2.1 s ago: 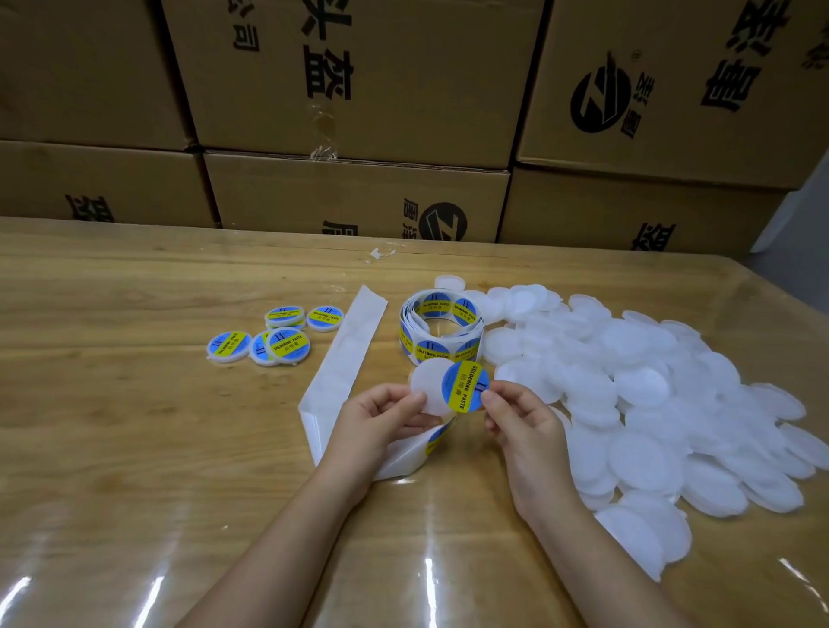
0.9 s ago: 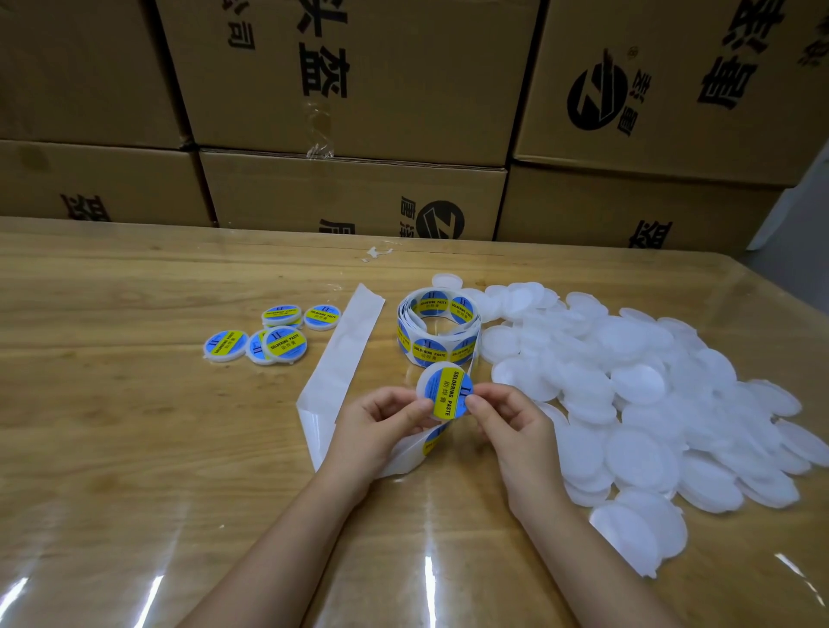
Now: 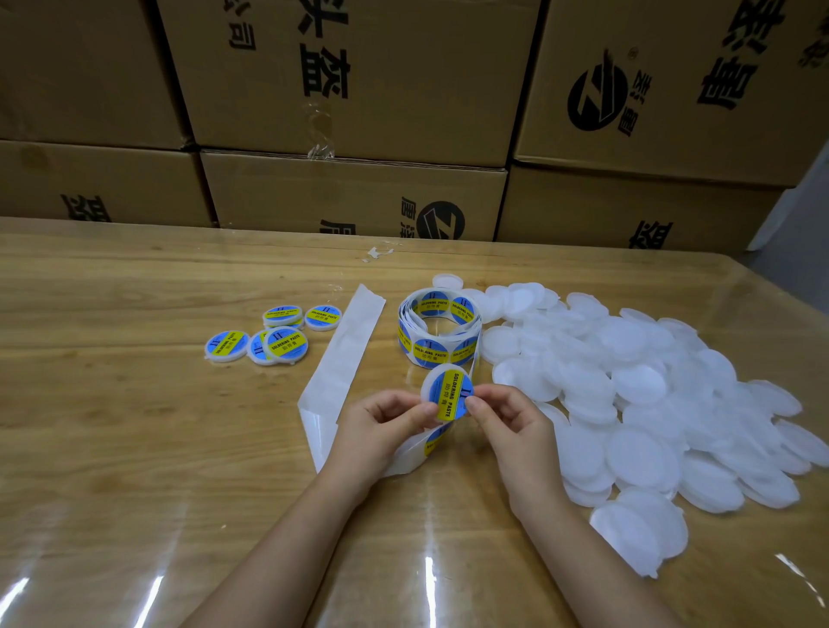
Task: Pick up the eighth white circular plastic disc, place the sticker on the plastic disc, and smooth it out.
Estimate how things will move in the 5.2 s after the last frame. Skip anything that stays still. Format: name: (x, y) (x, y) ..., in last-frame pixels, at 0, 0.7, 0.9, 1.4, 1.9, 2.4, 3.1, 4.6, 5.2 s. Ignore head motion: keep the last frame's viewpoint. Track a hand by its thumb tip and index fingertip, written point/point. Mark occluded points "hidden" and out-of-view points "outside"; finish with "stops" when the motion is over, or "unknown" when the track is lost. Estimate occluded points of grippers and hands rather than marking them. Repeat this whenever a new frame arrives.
white plastic disc: (446, 392) (447, 394) (446, 395) (446, 393) (443, 413) (444, 406) (439, 422) (428, 426) (425, 430)
round blue and yellow sticker: (451, 395) (451, 397) (449, 397) (447, 394) (443, 415) (444, 408) (439, 422) (428, 426) (425, 430)
left hand: (438, 405)/(441, 407) (440, 410)/(442, 412) (436, 407)/(439, 410) (427, 400)/(432, 412) (422, 390)/(440, 406) (436, 416)/(436, 381) (429, 401)/(436, 395) (429, 402)/(432, 398) (419, 391)/(419, 413)
right hand: (465, 400)/(468, 394) (463, 401)/(468, 397) (455, 404)/(475, 394) (449, 416)/(462, 385) (464, 405)/(465, 387) (457, 406)/(459, 388) (448, 411)/(458, 410) (431, 439)/(430, 397) (436, 427)/(430, 406)

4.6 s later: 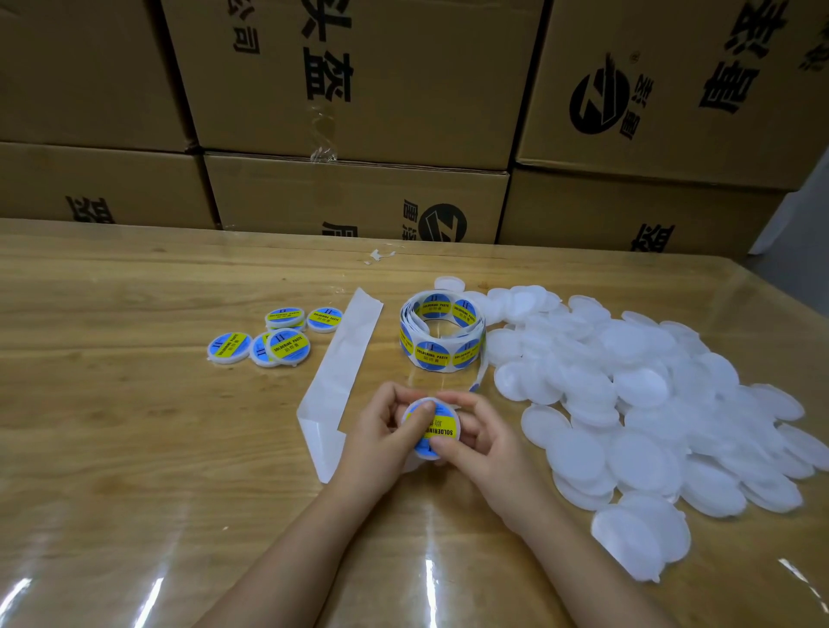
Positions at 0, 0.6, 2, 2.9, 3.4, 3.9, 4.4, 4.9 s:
white plastic disc: (430, 429) (427, 433) (453, 401) (454, 400) (441, 399) (436, 399) (438, 408) (428, 403)
round blue and yellow sticker: (430, 429) (427, 433) (453, 401) (454, 400) (441, 399) (436, 399) (438, 408) (428, 403)
left hand: (431, 404)/(434, 401) (421, 394)/(421, 415) (447, 413)/(446, 409) (441, 410)/(450, 414) (444, 415)/(438, 368) (424, 399)/(419, 378) (426, 408)/(434, 372) (413, 408)/(417, 369)
right hand: (433, 441)/(432, 400) (438, 429)/(432, 409) (460, 405)/(450, 394) (468, 397)/(444, 403) (452, 416)/(434, 409) (461, 404)/(431, 411) (445, 418)/(422, 428) (458, 416)/(444, 385)

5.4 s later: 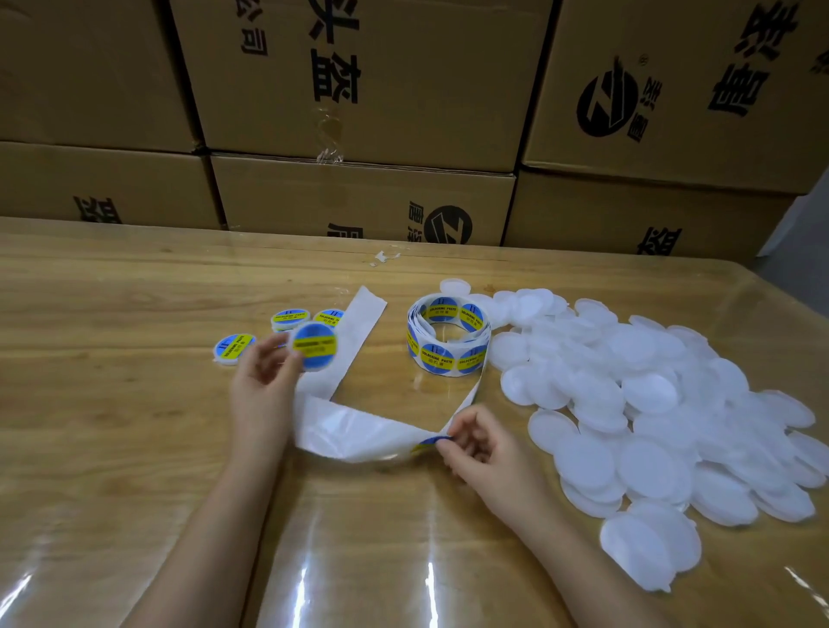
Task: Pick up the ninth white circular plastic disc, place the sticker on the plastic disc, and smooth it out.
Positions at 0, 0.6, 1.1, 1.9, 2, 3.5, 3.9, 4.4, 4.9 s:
white plastic disc: (312, 346) (292, 380) (297, 364) stops
round blue and yellow sticker: (312, 346) (294, 379) (297, 363) stops
white plastic disc: hidden hidden hidden hidden hidden hidden (452, 424) (413, 381) (418, 377)
round blue and yellow sticker: (429, 444) (471, 431) (468, 434) (486, 428) (486, 425) hidden (488, 416) (471, 427) (468, 429)
left hand: (297, 354)/(292, 337) (286, 391)/(284, 384) (295, 388)/(293, 365) (418, 424)/(431, 408) (414, 420)/(427, 404) (455, 439)/(458, 449) (444, 426)/(437, 428) (402, 381)/(415, 405) (412, 395)/(411, 407)
right hand: (440, 442)/(450, 441) (490, 425)/(484, 424) (489, 424)/(480, 418) (523, 452)/(513, 391) (526, 436)/(524, 369) (427, 453)/(424, 401) (495, 432)/(478, 409) (492, 416)/(473, 403) (490, 416)/(470, 404)

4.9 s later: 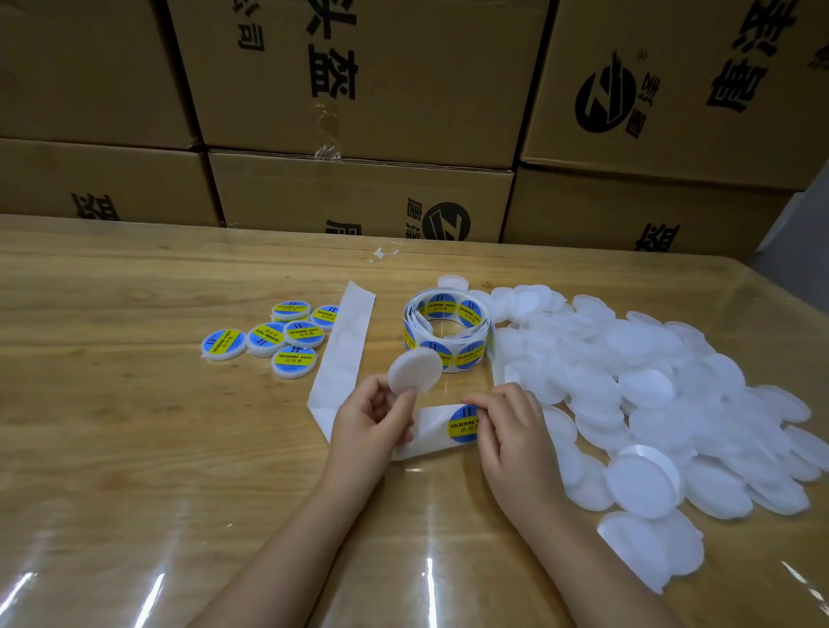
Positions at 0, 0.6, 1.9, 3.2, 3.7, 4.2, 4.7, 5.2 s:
white plastic disc: (414, 372) (443, 386) (430, 390) (435, 402) (432, 401) (424, 390) (422, 369) (439, 393)
round blue and yellow sticker: (465, 423) (450, 433) (430, 450) (422, 462) (429, 458) (458, 424) (476, 386) (470, 388)
left hand: (409, 390)/(408, 402) (430, 394)/(423, 404) (420, 394)/(416, 407) (427, 408)/(415, 425) (424, 406)/(411, 425) (414, 397)/(406, 417) (408, 386)/(414, 392) (437, 413)/(429, 417)
right hand: (487, 411)/(467, 399) (470, 419)/(451, 401) (454, 424)/(446, 430) (430, 451)/(415, 438) (441, 437)/(434, 439) (462, 416)/(454, 411) (495, 390)/(494, 388) (491, 391)/(489, 386)

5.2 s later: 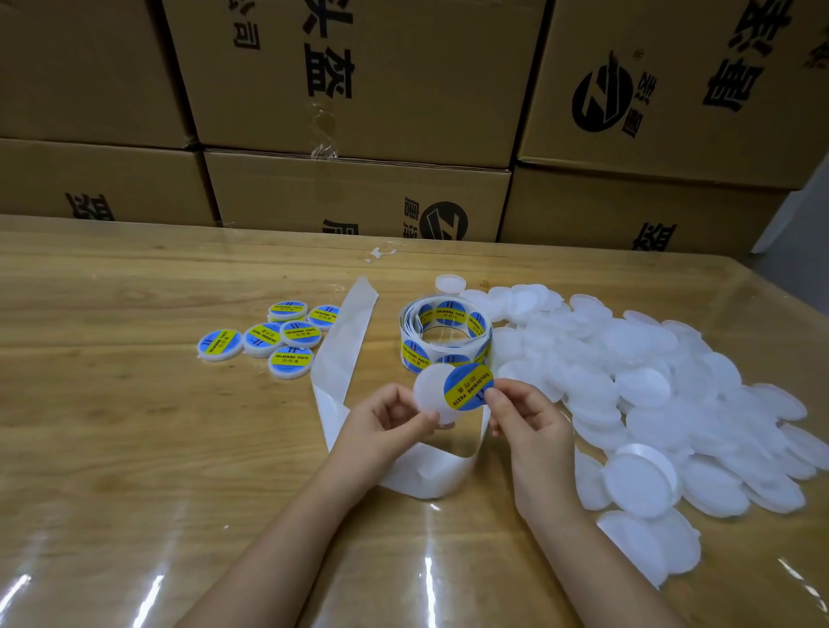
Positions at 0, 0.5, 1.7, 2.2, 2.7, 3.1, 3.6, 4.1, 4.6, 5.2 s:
white plastic disc: (437, 392) (449, 396) (451, 400) (451, 402) (455, 405) (455, 404) (449, 400) (448, 396) (444, 410) (435, 427)
round blue and yellow sticker: (468, 387) (462, 396) (456, 403) (455, 403) (459, 408) (459, 406) (452, 401) (449, 396) (444, 410) (436, 428)
left hand: (435, 412)/(426, 417) (443, 420)/(442, 409) (445, 424)/(442, 414) (448, 425)/(444, 415) (450, 430)/(447, 425) (451, 431)/(447, 425) (435, 415)/(441, 401) (423, 404)/(438, 390) (450, 425)/(442, 375) (426, 397)/(447, 389)
right hand: (488, 390)/(486, 386) (480, 393)/(480, 392) (473, 399)/(473, 399) (472, 400)/(473, 399) (467, 407)/(473, 408) (467, 406)/(476, 409) (459, 407)/(484, 387) (464, 414)/(465, 380) (455, 410)/(453, 381) (420, 444)/(430, 397)

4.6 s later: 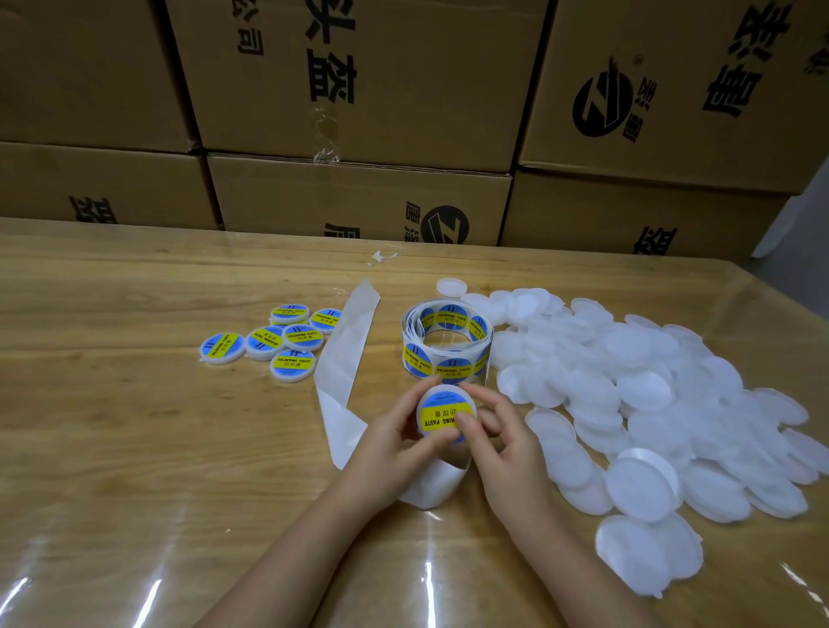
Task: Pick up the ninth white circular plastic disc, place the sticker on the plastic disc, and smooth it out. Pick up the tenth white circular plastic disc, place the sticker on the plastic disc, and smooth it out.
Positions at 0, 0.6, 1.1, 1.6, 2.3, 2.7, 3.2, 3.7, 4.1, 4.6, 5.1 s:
white plastic disc: (446, 414) (437, 431) (432, 442) (424, 428) (434, 435) (435, 430) (391, 401) (292, 363) (286, 373) (291, 359) (290, 358)
round blue and yellow sticker: (446, 414) (439, 432) (432, 442) (426, 428) (435, 437) (435, 430) (395, 402) (293, 363) (287, 371) (291, 357) (290, 357)
left hand: (452, 429)/(444, 379) (429, 401)/(449, 393) (454, 432)/(442, 421) (424, 404)/(417, 423) (435, 419)/(432, 417) (472, 447)/(454, 396) (378, 375)/(385, 392) (286, 369)/(289, 356) (277, 373)/(257, 364) (303, 388)/(303, 379) (424, 409)/(431, 387)
right hand: (457, 414)/(455, 385) (422, 448)/(432, 401) (455, 424)/(435, 413) (434, 439)/(426, 388) (445, 425)/(434, 403) (457, 414)/(436, 394) (443, 431)/(431, 430) (473, 430)/(453, 426) (478, 424)/(460, 418) (479, 424)/(460, 417) (474, 418)/(461, 406)

